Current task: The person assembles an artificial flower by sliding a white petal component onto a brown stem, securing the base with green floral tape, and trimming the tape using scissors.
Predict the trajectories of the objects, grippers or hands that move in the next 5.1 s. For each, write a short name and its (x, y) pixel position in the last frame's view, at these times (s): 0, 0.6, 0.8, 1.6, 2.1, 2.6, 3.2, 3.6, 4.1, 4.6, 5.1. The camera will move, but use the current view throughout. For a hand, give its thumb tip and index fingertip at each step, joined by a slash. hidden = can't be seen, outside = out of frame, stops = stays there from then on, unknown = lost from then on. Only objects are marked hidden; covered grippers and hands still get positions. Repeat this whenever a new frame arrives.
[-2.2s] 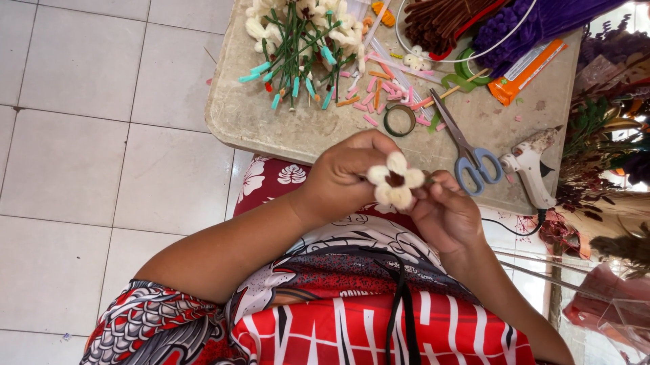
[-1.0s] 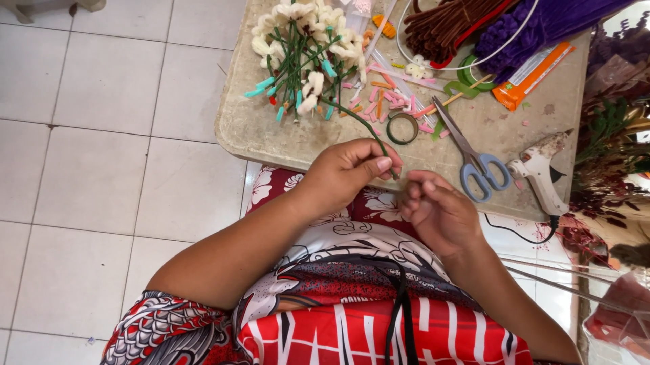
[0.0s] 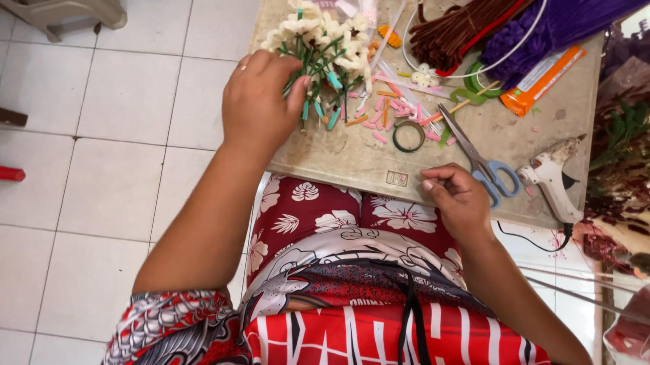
white pipe-cleaner petal piece: (425, 76) (425, 76) (425, 76) (447, 86) (405, 163) (406, 164) (412, 169) (407, 162) (392, 148) (388, 133) (371, 139)
left hand: (302, 79)/(297, 67) (370, 201)/(374, 200) (372, 207)/(376, 206) (377, 190)/(382, 190) (395, 160)/(397, 153) (401, 170)/(402, 157) (404, 170)/(405, 165) (401, 162)/(403, 158) (393, 149)/(395, 140) (371, 132)/(387, 130) (364, 135)/(372, 136)
right hand: (427, 182)/(425, 175) (447, 107)/(451, 98) (455, 99)/(453, 88) (452, 88)/(449, 84) (412, 165)/(412, 152) (415, 164)/(411, 161) (412, 166)/(415, 162) (414, 165)/(412, 153) (435, 163)/(446, 128) (468, 151)/(472, 133) (580, 131)/(592, 114)

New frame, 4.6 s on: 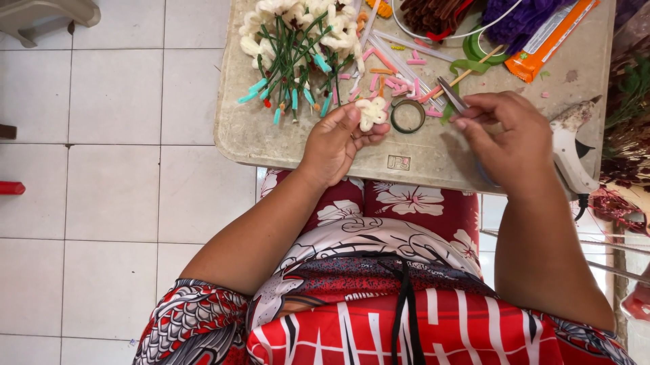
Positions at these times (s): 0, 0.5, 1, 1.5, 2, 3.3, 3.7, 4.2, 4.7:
white pipe-cleaner petal piece: (371, 113) (352, 120) (319, 160) (309, 149) (309, 146) (315, 149) (316, 150) stops
left hand: (357, 111)/(374, 107) (350, 115)/(358, 115) (327, 143)/(326, 165) (315, 127)/(314, 159) (315, 122)/(315, 155) (319, 127)/(324, 155) (322, 127)/(326, 156) stops
right hand: (463, 122)/(466, 102) (584, 89)/(596, 69) (560, 57)/(575, 39) (503, 52)/(518, 22) (450, 29)/outside (454, 13)/(446, 3) (440, 14)/outside outside (387, 75)/(381, 71)

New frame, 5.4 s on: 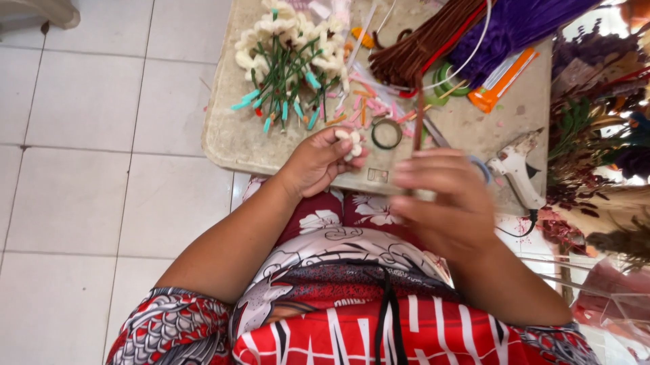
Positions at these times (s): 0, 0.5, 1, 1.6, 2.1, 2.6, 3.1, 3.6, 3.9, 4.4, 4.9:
white pipe-cleaner petal piece: (349, 144) (371, 155) (370, 146) (379, 153) (380, 153) (382, 161) (383, 168) (393, 170) (389, 184) (402, 178) (401, 174)
brown pipe-cleaner stem: (418, 127) hidden hidden (460, 215) (453, 243) (460, 247) (456, 244) (452, 245) (398, 185) (464, 106) (480, 136)
left hand: (350, 143)/(356, 137) (366, 159)/(371, 147) (367, 155)/(367, 145) (374, 158)/(371, 150) (369, 151)/(371, 150) (373, 157)/(374, 156) (375, 162)/(377, 163) (381, 163)/(383, 165) (384, 174)/(387, 178) (380, 185)/(396, 173) (401, 189)/(401, 170)

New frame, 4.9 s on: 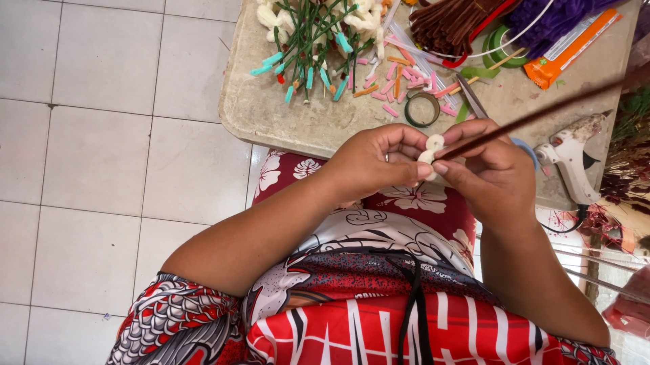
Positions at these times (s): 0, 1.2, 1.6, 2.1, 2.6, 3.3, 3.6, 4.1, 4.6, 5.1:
white pipe-cleaner petal piece: (431, 156) (442, 175) (427, 150) (433, 170) (441, 170) (454, 174) (446, 166) (438, 162) (445, 170) (438, 167)
brown pipe-cleaner stem: (533, 117) (518, 113) (475, 112) (470, 128) (449, 124) (438, 128) (425, 126) (429, 126) (396, 108) (392, 114)
left hand: (428, 173)/(431, 151) (433, 176)/(436, 165) (418, 152)/(419, 144) (424, 166)/(425, 160) (428, 168)/(429, 160) (440, 181)/(441, 165) (437, 172)/(435, 156) (425, 164)/(431, 151) (436, 171)/(441, 158) (434, 170)/(438, 155)
right hand: (436, 164)/(443, 154) (440, 161)/(437, 157) (427, 169)/(453, 135) (434, 171)/(440, 159) (448, 176)/(453, 169) (460, 176)/(466, 163) (457, 164)/(452, 152) (457, 170)/(460, 158) (444, 161)/(448, 156) (442, 164)/(442, 153)

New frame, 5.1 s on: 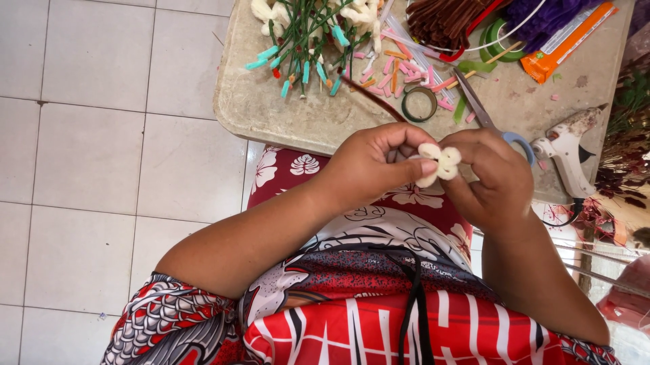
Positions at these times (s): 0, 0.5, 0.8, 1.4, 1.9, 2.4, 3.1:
white pipe-cleaner petal piece: (438, 164) (429, 161) (428, 161) (429, 159) (419, 162) (422, 144) (435, 174)
brown pipe-cleaner stem: (391, 111) (423, 135) (426, 127) (419, 111) (390, 115) (396, 115) (400, 132)
left hand: (434, 167)/(437, 152) (422, 158)/(425, 153) (423, 160)/(425, 150) (421, 160)/(419, 154) (419, 155)/(419, 153) (413, 139)/(413, 133) (433, 166)/(434, 163)
right hand: (441, 161)/(441, 150) (462, 158)/(464, 151) (458, 152)/(459, 149) (446, 164)/(457, 164) (433, 168)/(438, 165) (431, 165)/(435, 161) (439, 167)/(446, 158)

